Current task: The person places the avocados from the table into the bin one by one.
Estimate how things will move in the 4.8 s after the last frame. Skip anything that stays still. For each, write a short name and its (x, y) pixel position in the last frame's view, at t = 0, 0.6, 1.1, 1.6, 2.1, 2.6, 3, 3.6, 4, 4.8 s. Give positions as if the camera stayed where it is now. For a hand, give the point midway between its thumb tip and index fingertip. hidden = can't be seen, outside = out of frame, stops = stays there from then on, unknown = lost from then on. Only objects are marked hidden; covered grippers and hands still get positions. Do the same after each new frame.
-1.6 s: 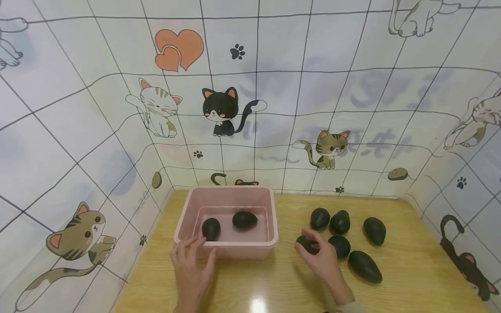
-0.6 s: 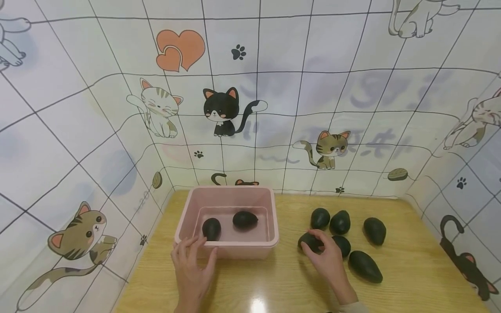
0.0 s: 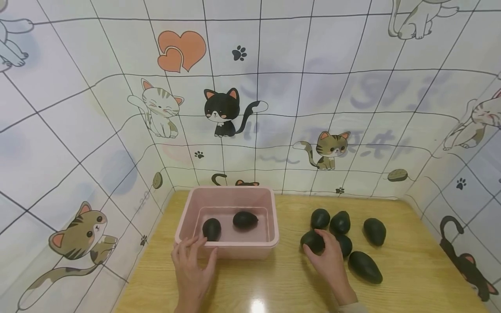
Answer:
dark green avocado: (312, 243) (311, 248) (309, 248) (309, 248) (305, 247) (303, 249) (305, 246) (305, 243) (306, 240) (306, 234)
right hand: (313, 238) (314, 242) (312, 244) (312, 244) (311, 246) (309, 248) (311, 245) (311, 242) (312, 239) (313, 234)

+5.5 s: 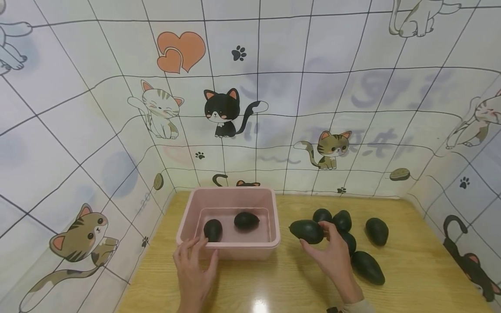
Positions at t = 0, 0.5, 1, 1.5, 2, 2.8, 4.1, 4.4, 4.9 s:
dark green avocado: (307, 231) (306, 228) (304, 227) (299, 225) (295, 224) (290, 225) (276, 226) (274, 226) (271, 225)
right hand: (314, 231) (313, 230) (311, 228) (307, 226) (302, 225) (297, 226) (282, 227) (279, 228) (277, 226)

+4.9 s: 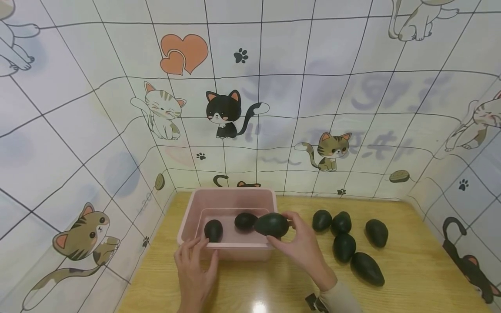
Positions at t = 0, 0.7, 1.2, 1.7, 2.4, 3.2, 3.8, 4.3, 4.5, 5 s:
dark green avocado: (272, 225) (270, 223) (217, 241) stops
right hand: (277, 227) (275, 225) (279, 220) (286, 227) (295, 234) (302, 240) (304, 242) (307, 244) stops

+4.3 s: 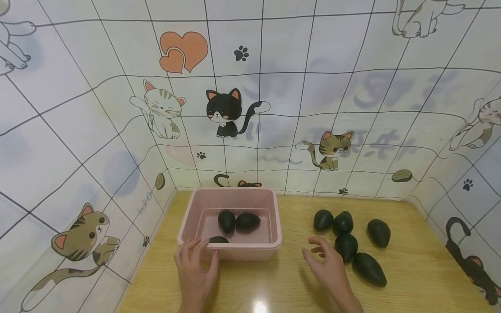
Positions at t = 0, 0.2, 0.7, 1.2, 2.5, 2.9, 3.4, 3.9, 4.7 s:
right hand: (308, 244) (309, 244) (310, 246) (313, 248) (326, 252) (330, 253) (334, 254) (337, 255) (344, 257)

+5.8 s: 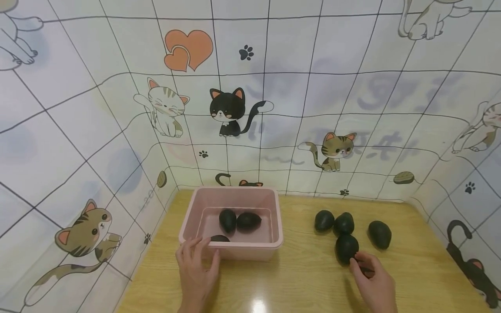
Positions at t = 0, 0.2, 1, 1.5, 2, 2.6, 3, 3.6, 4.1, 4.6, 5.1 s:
dark green avocado: (370, 270) (370, 270) (370, 269) (370, 269) (370, 269) (368, 269) (368, 269) (365, 268) (361, 265) (357, 264) (356, 263)
right hand: (357, 257) (358, 257) (370, 261) (373, 262) (373, 262) (370, 263) (370, 263) (367, 262) (362, 259) (356, 257) (355, 256)

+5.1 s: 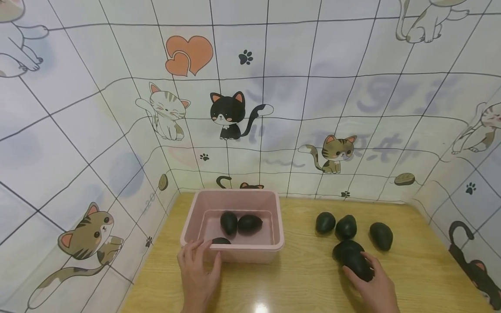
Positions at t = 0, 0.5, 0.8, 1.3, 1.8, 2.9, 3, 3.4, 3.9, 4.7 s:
dark green avocado: (357, 265) (354, 266) (350, 265) (344, 264) (343, 264) (339, 260) (337, 259) (335, 255) (334, 253) (330, 251)
right hand: (357, 258) (352, 258) (349, 258) (343, 258) (341, 257) (337, 255) (335, 253) (333, 250) (332, 247) (327, 245)

